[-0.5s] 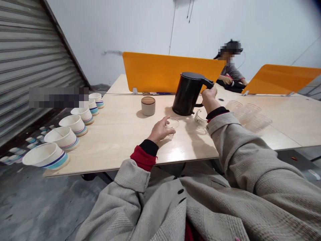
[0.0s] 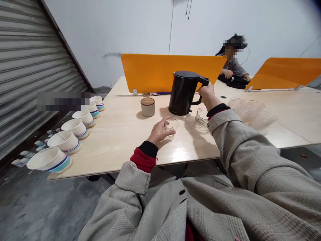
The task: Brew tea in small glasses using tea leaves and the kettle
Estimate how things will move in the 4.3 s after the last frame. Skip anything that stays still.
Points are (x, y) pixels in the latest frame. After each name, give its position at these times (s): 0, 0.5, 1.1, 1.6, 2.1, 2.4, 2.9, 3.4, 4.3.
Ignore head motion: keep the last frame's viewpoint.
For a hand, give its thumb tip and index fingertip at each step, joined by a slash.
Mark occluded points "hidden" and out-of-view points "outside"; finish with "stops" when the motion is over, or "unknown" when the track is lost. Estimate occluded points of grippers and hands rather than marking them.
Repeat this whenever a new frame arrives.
beige canister with wooden lid: (148, 107) (148, 107) (148, 107) (148, 107) (148, 106) (148, 106) (149, 107) (152, 108) (162, 109)
left hand: (175, 133)/(170, 118) (175, 133)/(170, 117) (173, 135)/(168, 120) (150, 114)/(135, 105) (155, 113)/(140, 99) (155, 111)/(141, 99) (156, 111)/(145, 102) (158, 112)/(148, 103) (167, 116)/(160, 104)

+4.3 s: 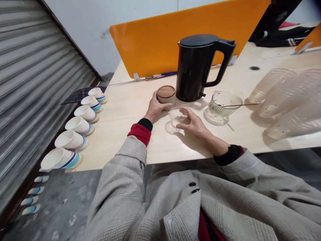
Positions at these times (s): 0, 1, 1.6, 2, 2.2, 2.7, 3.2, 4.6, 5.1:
small clear cup: (178, 117) (172, 122) (174, 122) (174, 121) (173, 125) (176, 130) stops
left hand: (172, 104)/(163, 89) (166, 117)/(166, 112) (168, 117)/(168, 113) (162, 112)/(162, 110) (169, 119)/(169, 115) (173, 127)/(173, 122) (161, 126)/(157, 119) (165, 138)/(162, 127) unknown
right hand: (176, 126)/(178, 109) (176, 133)/(174, 113) (177, 131)/(176, 112) (178, 130)/(178, 111) (178, 131)/(176, 116) (181, 137)/(178, 124) (191, 132)/(193, 117) (187, 137)/(190, 123) (186, 138)/(190, 123)

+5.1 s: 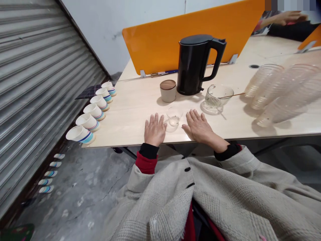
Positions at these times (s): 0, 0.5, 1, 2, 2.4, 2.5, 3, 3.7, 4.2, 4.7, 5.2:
long thin gold spoon: (231, 96) (231, 96) (231, 96) (231, 96) (231, 96) (231, 96) (231, 96) (227, 93) (182, 109) (179, 114) (178, 110)
right hand: (183, 125)/(187, 114) (182, 125)/(186, 113) (182, 121)/(184, 111) (184, 121)/(185, 111) (184, 121)/(184, 111) (184, 121)/(185, 111) (197, 115)/(199, 107) (240, 86)/(237, 89) (190, 102)/(188, 108) (176, 105)/(178, 112) (179, 95)/(182, 106)

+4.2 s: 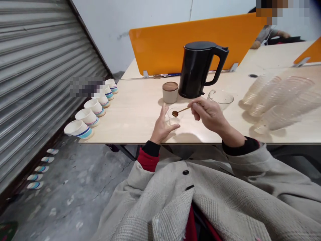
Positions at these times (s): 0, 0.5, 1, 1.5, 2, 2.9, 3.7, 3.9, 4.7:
long thin gold spoon: (184, 110) (180, 115) (179, 111) (181, 116) (184, 113) (221, 104) stops
left hand: (182, 125)/(165, 102) (185, 124)/(173, 107) (185, 125)/(174, 107) (185, 124)/(173, 108) (183, 125)/(172, 108) (178, 125)/(164, 105) (166, 123)/(163, 115) stops
right hand: (193, 104)/(190, 109) (178, 106)/(180, 113) (181, 96)/(184, 107) (182, 104)/(184, 113) (192, 102)/(190, 110) (227, 97)/(225, 100) (183, 128)/(187, 117) stops

